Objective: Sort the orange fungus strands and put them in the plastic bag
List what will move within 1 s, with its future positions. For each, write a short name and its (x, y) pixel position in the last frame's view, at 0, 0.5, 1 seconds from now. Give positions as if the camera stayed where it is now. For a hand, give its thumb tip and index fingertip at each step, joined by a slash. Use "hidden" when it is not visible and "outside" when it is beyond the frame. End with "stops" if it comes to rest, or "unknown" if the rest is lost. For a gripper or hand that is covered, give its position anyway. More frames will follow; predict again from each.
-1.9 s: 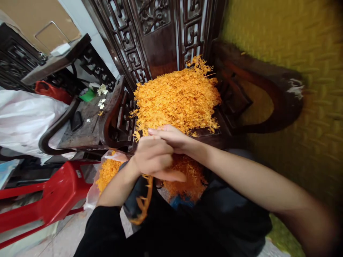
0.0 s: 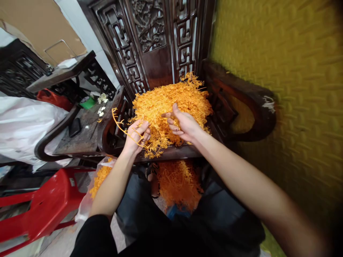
orange branching stem: (126, 133) (151, 142) (129, 131)
left hand: (151, 122)/(146, 127) (167, 129)/(158, 132) (151, 126)/(147, 130)
right hand: (168, 105)/(165, 115) (176, 94)/(176, 105) (183, 104)/(181, 102)

